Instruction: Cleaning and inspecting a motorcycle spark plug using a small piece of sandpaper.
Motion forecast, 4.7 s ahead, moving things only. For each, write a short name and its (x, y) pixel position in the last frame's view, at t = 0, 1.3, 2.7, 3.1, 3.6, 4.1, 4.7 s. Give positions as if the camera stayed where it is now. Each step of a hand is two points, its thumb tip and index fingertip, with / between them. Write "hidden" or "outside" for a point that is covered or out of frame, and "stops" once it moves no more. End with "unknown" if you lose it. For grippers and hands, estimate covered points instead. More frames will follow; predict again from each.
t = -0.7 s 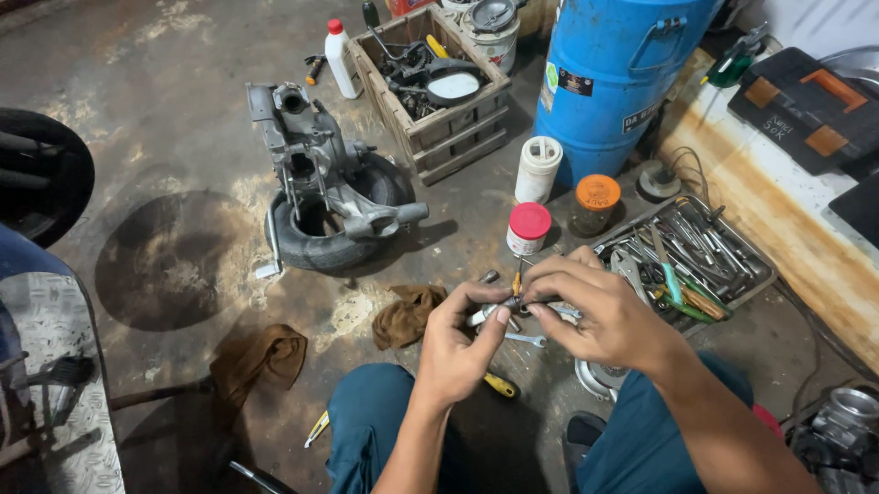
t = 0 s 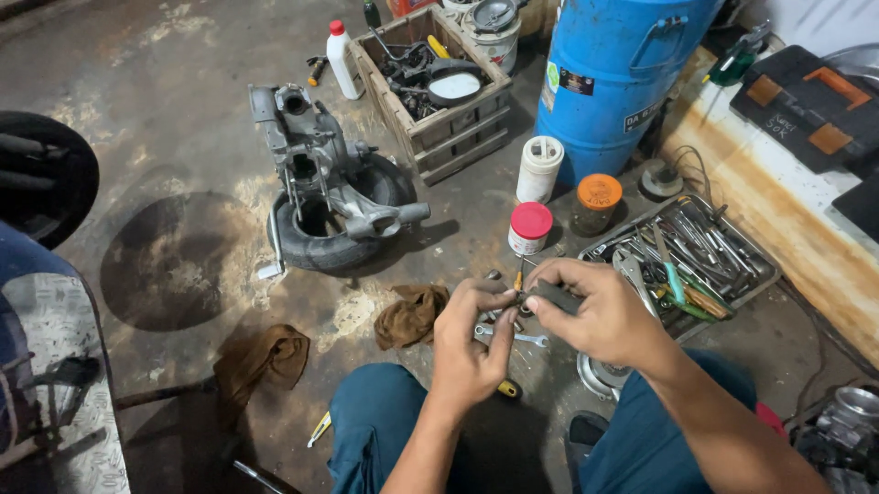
right hand: (537, 310)/(533, 294) (537, 309)/(550, 300) (536, 309)/(556, 308) (538, 313)/(554, 308) (537, 310)/(552, 304) stops

